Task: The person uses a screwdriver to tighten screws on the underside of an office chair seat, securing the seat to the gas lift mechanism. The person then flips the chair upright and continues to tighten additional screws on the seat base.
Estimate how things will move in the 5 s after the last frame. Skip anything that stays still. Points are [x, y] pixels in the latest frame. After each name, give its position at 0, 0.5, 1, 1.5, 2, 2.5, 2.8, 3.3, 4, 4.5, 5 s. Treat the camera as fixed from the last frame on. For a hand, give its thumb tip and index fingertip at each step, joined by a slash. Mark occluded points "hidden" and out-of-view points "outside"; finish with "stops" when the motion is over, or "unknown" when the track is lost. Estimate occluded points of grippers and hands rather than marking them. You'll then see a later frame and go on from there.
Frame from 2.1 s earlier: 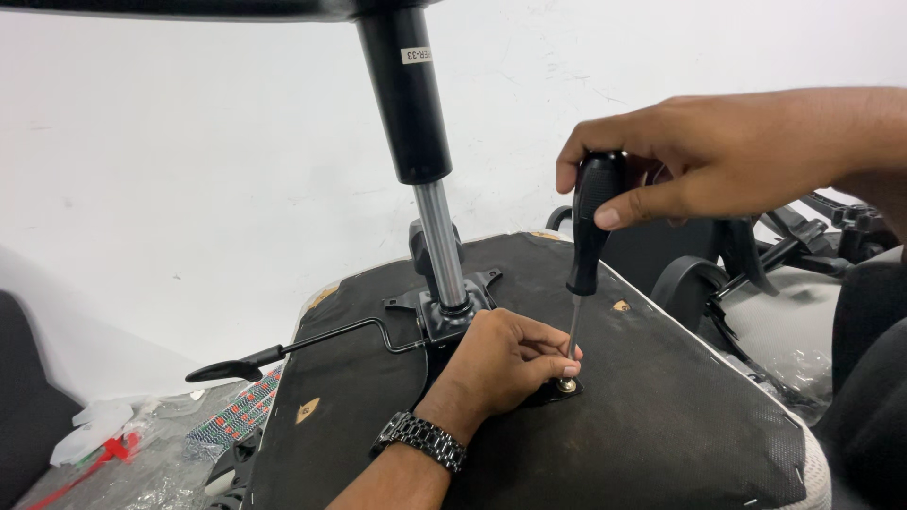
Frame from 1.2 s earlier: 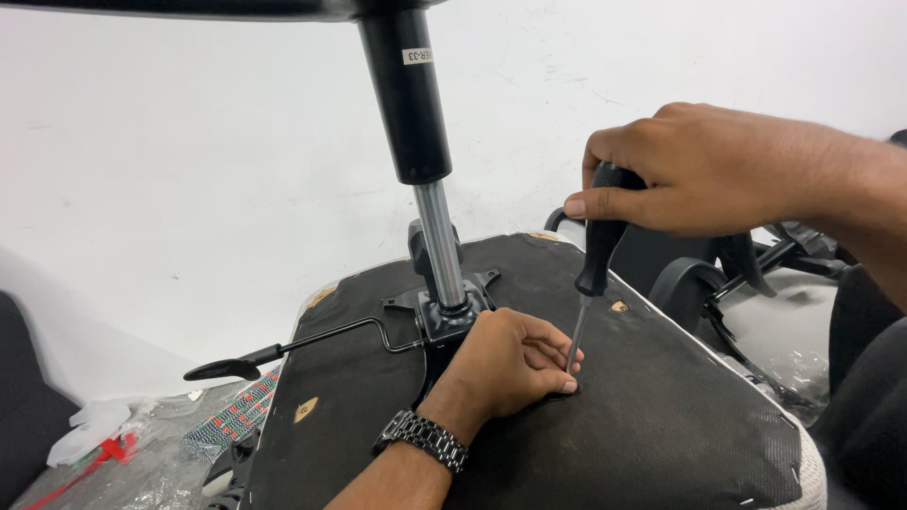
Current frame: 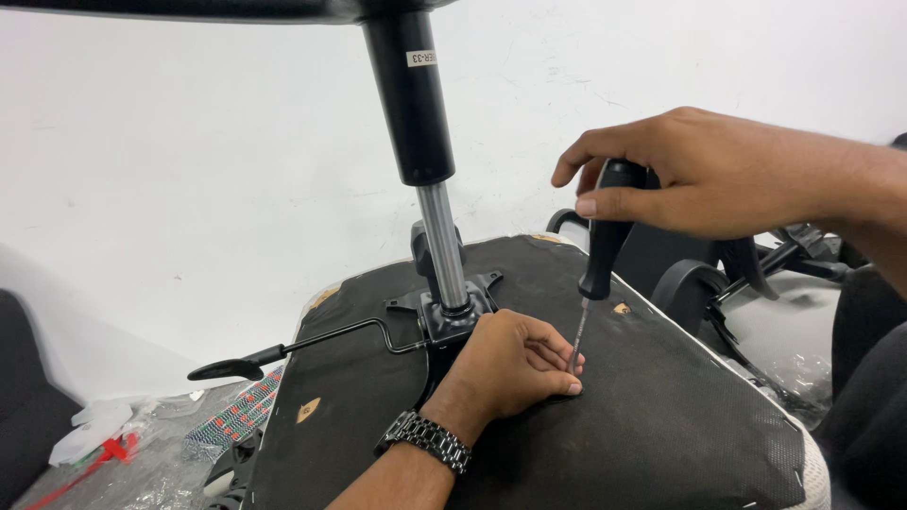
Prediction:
black-handled screwdriver: [599, 261] [592, 267] [584, 256] [573, 265] [573, 260] [613, 229] [617, 243] [602, 258] [605, 258] [602, 259] [609, 254]
right hand: [580, 212]/[581, 180] [581, 246]/[584, 203] [566, 216]/[560, 171] [537, 229]/[533, 196] [537, 211]/[563, 166] [593, 145]/[616, 107] [593, 163]/[617, 131] [576, 198]/[605, 157] [590, 198]/[609, 160] [584, 199]/[602, 160] [606, 226]/[599, 172]

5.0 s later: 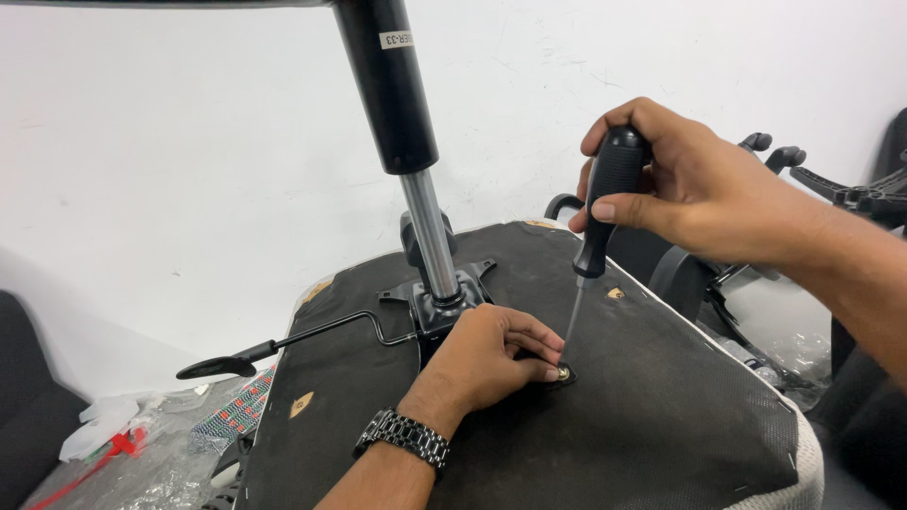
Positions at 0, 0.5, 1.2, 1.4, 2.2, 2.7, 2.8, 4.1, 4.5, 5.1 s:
black-handled screwdriver: [597, 238] [608, 248] [633, 345] [638, 337] [655, 291] [658, 281] [659, 284] [643, 420] [673, 340] [462, 393]
office chair seat with gas lift mechanism: [512, 371] [512, 371] [512, 371] [512, 371] [512, 371] [508, 376] [506, 377] [461, 365] stops
brass screw with washer: [563, 373] [562, 373] [562, 373] [562, 373] [422, 402] stops
left hand: [555, 376]/[556, 356] [564, 383]/[559, 358] [556, 379]/[557, 353] [553, 380]/[552, 355] [520, 372]/[526, 352] [450, 475]/[457, 467] [448, 494]/[454, 488] [251, 451]/[310, 379] [220, 472]/[289, 398] [377, 441]/[340, 395]
right hand: [592, 209]/[584, 154] [589, 202]/[636, 187] [618, 365]/[598, 320] [639, 360]/[628, 321] [632, 317]/[682, 316] [628, 308]/[637, 322] [629, 311]/[638, 328] [613, 460]/[669, 486] [673, 384]/[657, 369] [498, 374]/[484, 361]

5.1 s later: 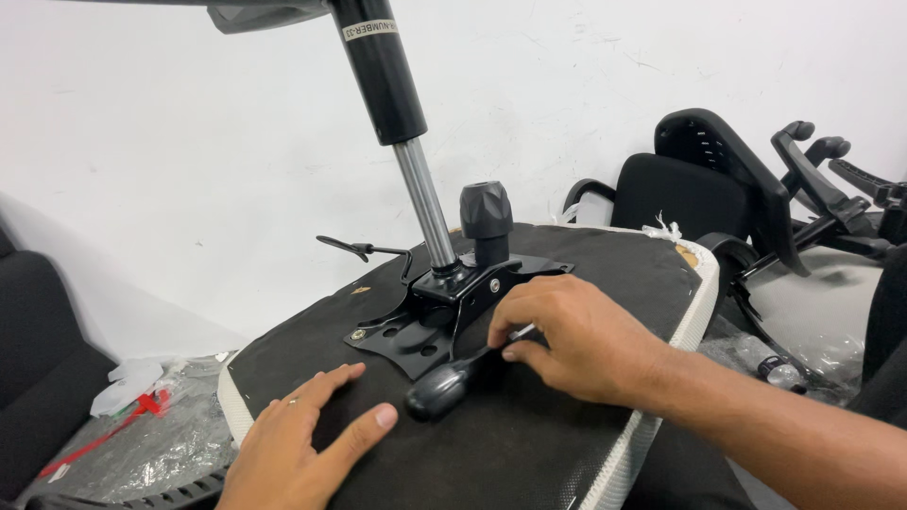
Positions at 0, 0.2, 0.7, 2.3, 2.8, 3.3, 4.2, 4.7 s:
black-handled screwdriver: [471, 368] [499, 350] [377, 334] stops
office chair seat with gas lift mechanism: [471, 347] [468, 348] [471, 345] [482, 361] [484, 360] [498, 358] [491, 369] [495, 372]
left hand: [391, 414]/[358, 371] [412, 455]/[359, 392] [352, 441]/[231, 443] [397, 483]/[392, 414] unknown
right hand: [508, 354]/[495, 342] [537, 314]/[523, 308] [616, 236]/[637, 238] [695, 392]/[783, 355] [576, 231]/[577, 208] [598, 244]/[600, 219] [659, 330]/[744, 335] [644, 357]/[628, 298]

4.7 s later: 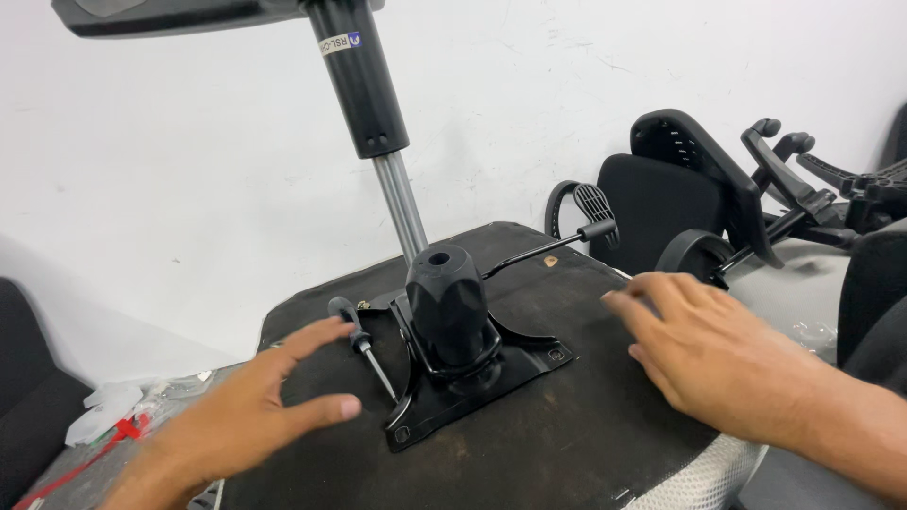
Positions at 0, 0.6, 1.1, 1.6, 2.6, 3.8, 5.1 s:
black-handled screwdriver: [360, 340] [360, 340] [360, 340] [360, 340] [360, 340] [383, 423] [384, 438]
left hand: [347, 410]/[339, 344] [418, 442]/[417, 393] [420, 443]/[418, 396] [415, 454]/[408, 401] [408, 460]/[407, 403] outside outside
right hand: [627, 354]/[610, 296] [512, 386]/[512, 344] [521, 387]/[528, 345] [547, 370]/[543, 296] [540, 375]/[539, 309] [378, 460]/[399, 424] [403, 487]/[392, 431]

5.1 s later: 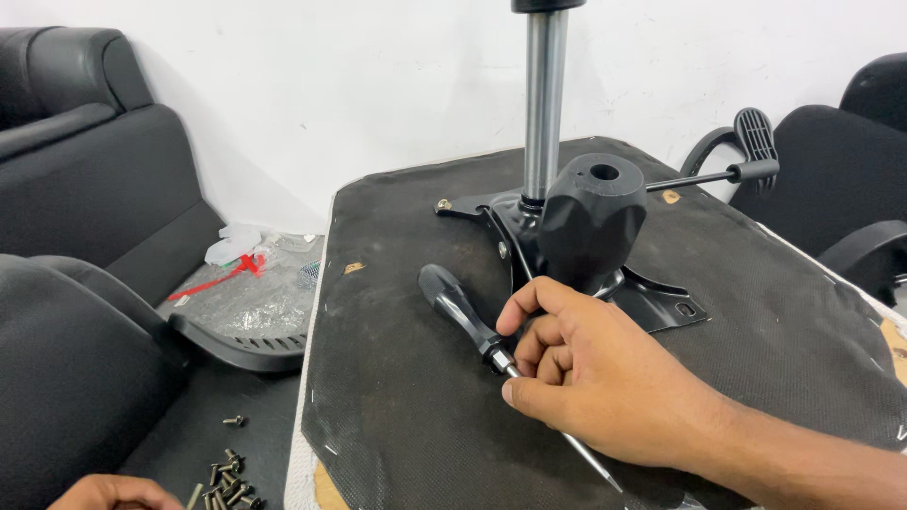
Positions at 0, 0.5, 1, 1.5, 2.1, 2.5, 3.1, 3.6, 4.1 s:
black-handled screwdriver: [489, 347] [496, 337] [595, 208] [609, 204] [537, 225] [560, 171] [517, 120] [528, 141] [531, 145]
brass screw with washer: hidden [184, 383] [443, 321] [513, 330] [501, 323] [505, 320] [511, 328] [506, 329] [509, 337]
left hand: outside/[153, 506] [170, 405]/[160, 387] [429, 327]/[448, 315] [501, 326]/[516, 328] [504, 323]/[508, 332] [522, 345]/[520, 318] [520, 341]/[510, 323] [517, 337]/[502, 329] [515, 328]/[508, 322]
right hand: [507, 399]/[502, 342] [543, 386]/[521, 326] [639, 319]/[679, 167] [651, 305]/[648, 197] [573, 310]/[571, 237] [586, 227]/[550, 211] [500, 148]/[500, 97] [521, 165]/[509, 109] [521, 169]/outside

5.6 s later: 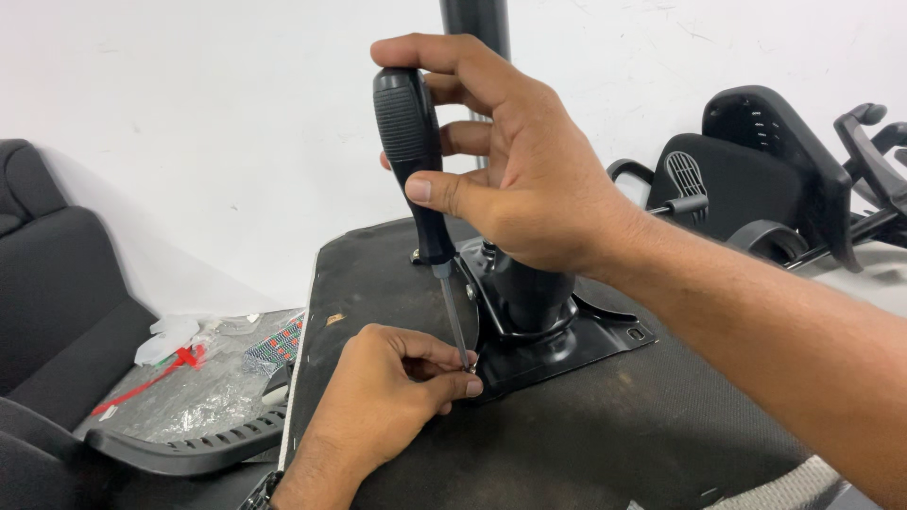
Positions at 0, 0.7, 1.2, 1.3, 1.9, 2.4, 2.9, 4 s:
left hand: [480, 380]/[470, 381] [487, 376]/[468, 390] [482, 374]/[466, 387] [483, 374]/[467, 385] [487, 376]/[468, 389] [484, 376]/[466, 381] [484, 389]/[467, 368] [484, 383]/[466, 361]
right hand: [409, 183]/[375, 52] [411, 181]/[370, 64] [409, 198]/[377, 69] [414, 198]/[376, 65] [409, 200]/[371, 73] [406, 198]/[390, 78] [402, 202]/[375, 100] [412, 163]/[366, 66]

